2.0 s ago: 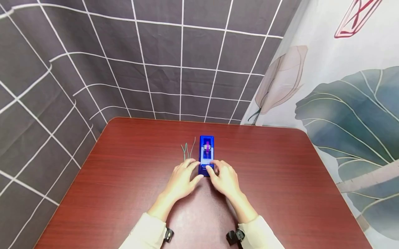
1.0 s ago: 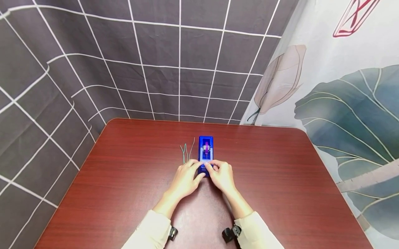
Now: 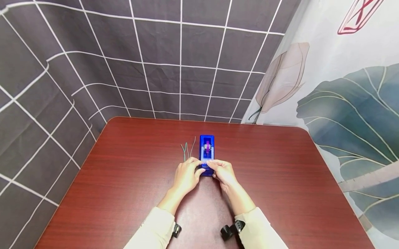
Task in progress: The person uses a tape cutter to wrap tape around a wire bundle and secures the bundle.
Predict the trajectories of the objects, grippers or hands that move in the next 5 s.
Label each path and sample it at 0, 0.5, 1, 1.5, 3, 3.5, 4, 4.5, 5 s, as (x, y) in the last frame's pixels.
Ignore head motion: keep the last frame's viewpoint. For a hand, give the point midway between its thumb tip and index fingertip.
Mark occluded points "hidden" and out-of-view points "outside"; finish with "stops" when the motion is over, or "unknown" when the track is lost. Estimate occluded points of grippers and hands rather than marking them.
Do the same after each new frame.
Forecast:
clear tape strip: hidden hidden hidden (207, 162) (207, 169) (208, 169) (207, 171) stops
right hand: (208, 162) (210, 161) (209, 164) (209, 169) (208, 178) (208, 180) (208, 182) (208, 186) (208, 187)

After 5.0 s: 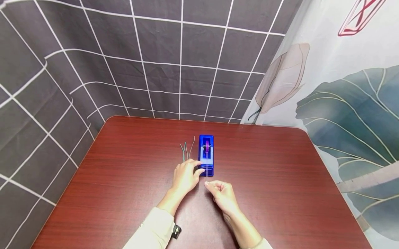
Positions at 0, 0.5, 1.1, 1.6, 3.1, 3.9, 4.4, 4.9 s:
right hand: (207, 187) (207, 189) (206, 192) (206, 194) (207, 197) stops

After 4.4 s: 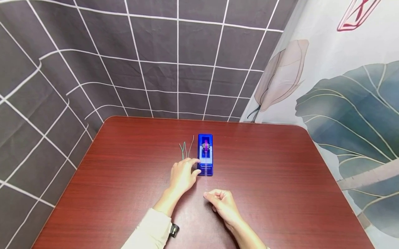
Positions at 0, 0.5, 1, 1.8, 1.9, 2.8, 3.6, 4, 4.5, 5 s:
green wire bundle: (185, 154) (185, 154) (185, 154) (187, 157) (186, 157) (185, 160) (178, 161) (175, 160) (175, 161) (171, 163)
left hand: (202, 167) (192, 162) (188, 163) (188, 162) (187, 162) (179, 168) (175, 166) (172, 166) (170, 165) (167, 167)

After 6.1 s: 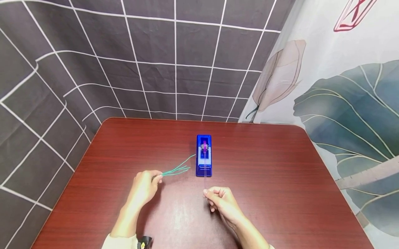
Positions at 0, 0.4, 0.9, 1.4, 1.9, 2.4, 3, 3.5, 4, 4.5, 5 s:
green wire bundle: (168, 173) (169, 175) (170, 179) (172, 180) (175, 180) (179, 182) (185, 182) (188, 181) (192, 181) (194, 182) (197, 183)
left hand: (163, 177) (163, 180) (165, 183) (166, 185) (169, 185) (173, 186) (179, 186) (182, 185) (186, 184) (188, 185) (191, 186)

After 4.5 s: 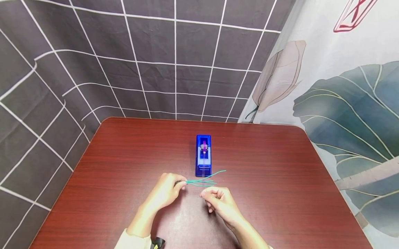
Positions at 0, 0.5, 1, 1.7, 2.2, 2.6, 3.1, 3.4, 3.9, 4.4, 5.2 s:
green wire bundle: (194, 182) (196, 183) (199, 183) (202, 185) (205, 186) (206, 186) stops
left hand: (188, 185) (191, 186) (193, 185) (197, 187) (199, 187) (199, 188) (201, 189) stops

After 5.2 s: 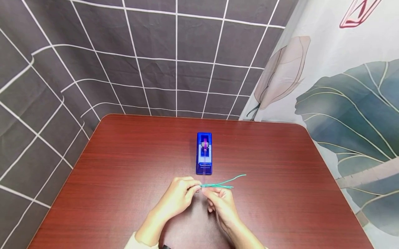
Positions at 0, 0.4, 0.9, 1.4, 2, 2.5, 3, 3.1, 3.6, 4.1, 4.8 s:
right hand: (204, 192) (204, 192) (206, 191) (205, 190) (209, 194) (219, 176) (210, 178) (210, 180) (214, 191) (211, 188) (211, 186)

